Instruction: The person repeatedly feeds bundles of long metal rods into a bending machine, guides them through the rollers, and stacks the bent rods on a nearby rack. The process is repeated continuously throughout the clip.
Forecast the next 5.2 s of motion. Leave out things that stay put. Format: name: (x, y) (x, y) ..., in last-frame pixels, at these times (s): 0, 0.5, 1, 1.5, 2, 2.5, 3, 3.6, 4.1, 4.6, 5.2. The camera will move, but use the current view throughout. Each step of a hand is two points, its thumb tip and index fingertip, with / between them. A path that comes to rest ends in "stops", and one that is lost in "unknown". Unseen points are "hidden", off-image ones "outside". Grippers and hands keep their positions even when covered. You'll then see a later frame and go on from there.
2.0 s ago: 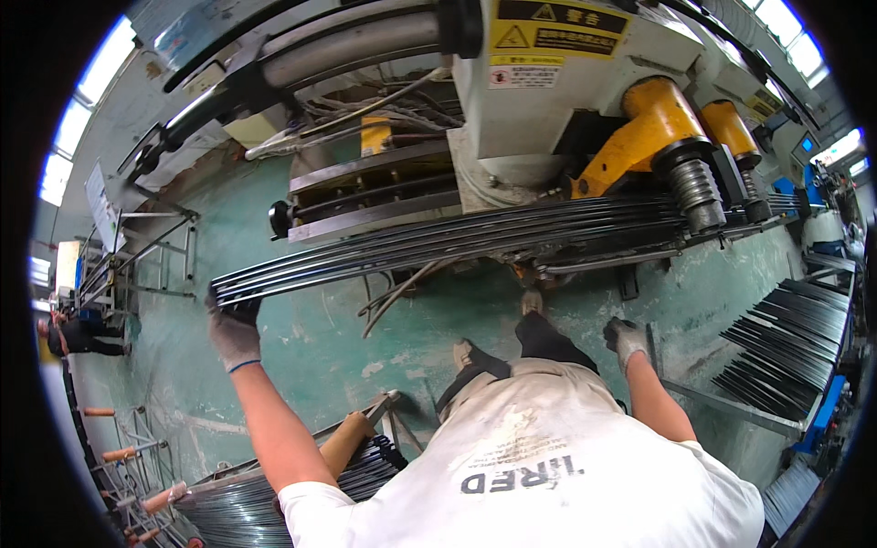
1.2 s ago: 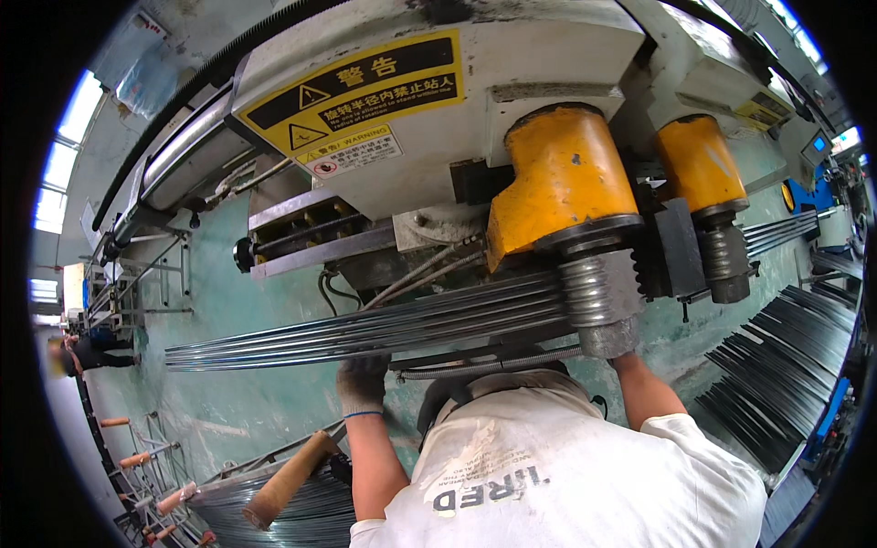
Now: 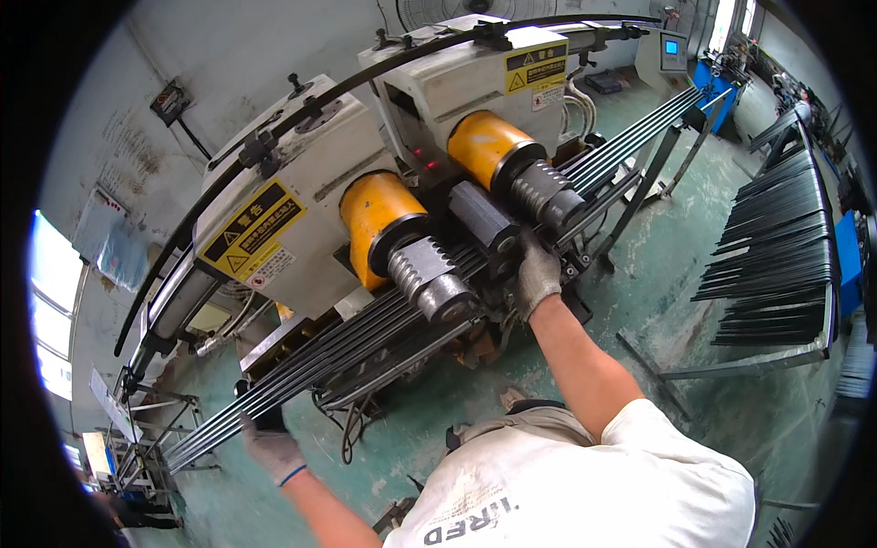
bundle of long dark metal rods: (397, 310) (392, 300) (385, 276) (379, 271) (375, 269) (381, 276) (371, 277) (381, 284) (378, 285) (410, 287) outside
left hand: (234, 414)/(243, 395) (105, 342)/(115, 324) (225, 85)/(218, 117) (291, 87)/(270, 84) (289, 93)/(273, 81) (238, 87)/(258, 52) (266, 156)/(282, 137) (249, 198)/(275, 168) (260, 192)/(287, 164) (266, 206)/(266, 190) unknown
right hand: (525, 227)/(516, 228) (510, 213)/(506, 209) (511, 210)/(514, 203) (510, 213)/(512, 204) (509, 211)/(514, 201) (509, 211)/(514, 199) (507, 230)/(506, 217) (507, 232)/(509, 222) (505, 233)/(511, 221) (540, 240)/(529, 238) (407, 507)/(377, 486)

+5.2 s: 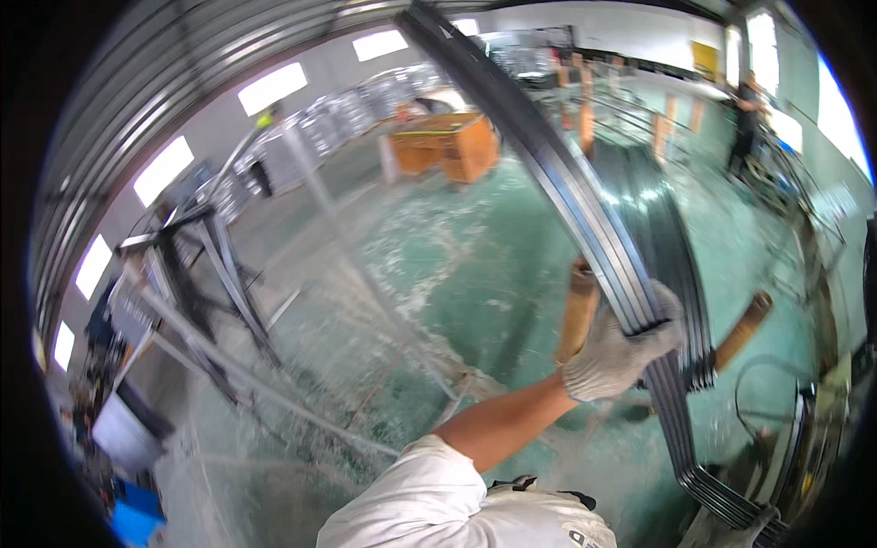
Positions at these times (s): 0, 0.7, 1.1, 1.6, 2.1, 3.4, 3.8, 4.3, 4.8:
bundle of long dark metal rods: (671, 411) (300, 243) (253, 293) hidden hidden hidden hidden hidden hidden
bundle of long dark metal rods: hidden hidden hidden hidden (649, 302) (651, 328) (632, 440) (717, 532) hidden
left hand: (679, 334)/(675, 314) (234, 296)/(234, 292) (256, 353)/(268, 347) (564, 228)/(559, 229) (602, 259)/(599, 256) (637, 335)/(636, 336) (658, 343)/(658, 354) (797, 356)/(799, 361) (841, 399)/(839, 412)
right hand: (756, 511)/(776, 509) (275, 136)/(289, 134) (521, 372)/(523, 357) (631, 355)/(657, 356) (647, 356)/(652, 362) (642, 418)/(645, 434) (588, 543)/outside outside unknown

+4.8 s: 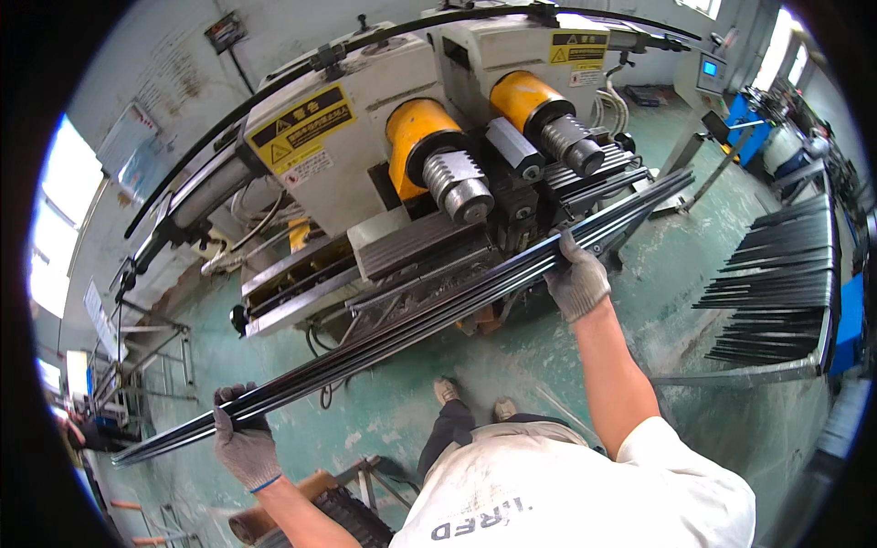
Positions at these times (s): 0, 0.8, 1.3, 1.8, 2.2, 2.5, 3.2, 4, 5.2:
bundle of long dark metal rods: (445, 310) (436, 236) (428, 242) (425, 243) (423, 255) (390, 263) (352, 292) (453, 287) (447, 244)
left hand: (213, 410)/(222, 390) (283, 303)/(295, 294) (246, 323)/(254, 314) (292, 293)/(302, 282) (271, 303)/(283, 293) (291, 293)/(301, 283) (180, 365)/(187, 352) (197, 396)/(205, 378) (276, 321)/(287, 300)
right hand: (566, 235)/(562, 229) (548, 182)/(538, 187) (538, 188)/(528, 186) (559, 186)/(541, 195) (575, 252)/(570, 257) (537, 268)/(538, 270) (543, 356)/(546, 363) (502, 344)/(513, 351) (551, 235)/(554, 232)

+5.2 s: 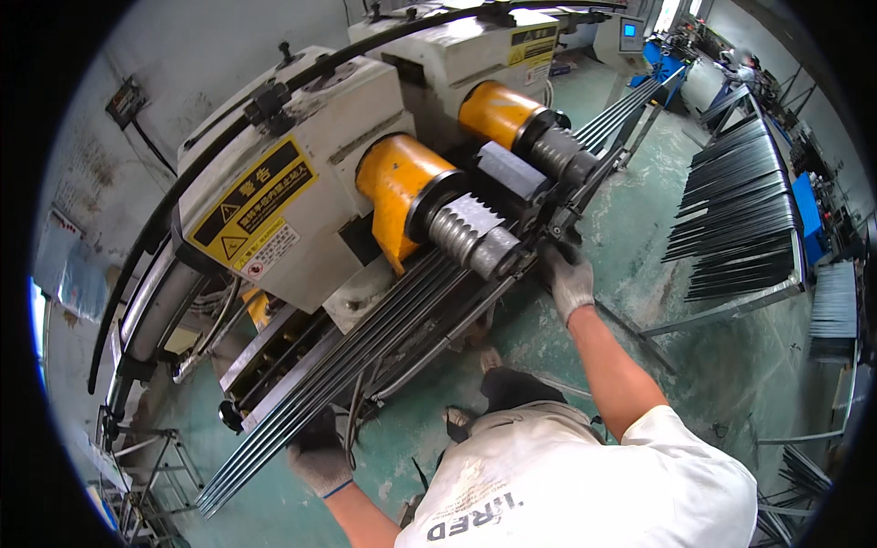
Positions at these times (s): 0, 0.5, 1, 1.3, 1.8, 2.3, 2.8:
bundle of long dark metal rods: (432, 281) (407, 285) (386, 293) (388, 277) (380, 263) (373, 261) (372, 266)
left hand: (292, 430)/(293, 403) (207, 448)/(208, 418) (77, 274)/(83, 258) (246, 13)/(213, 41) outside stops
right hand: (549, 249)/(547, 244) (542, 189)/(528, 192) (520, 175)/(514, 171) (525, 176)/(523, 171) (524, 176)/(519, 170) (523, 178)/(516, 173) (523, 172)/(521, 168)

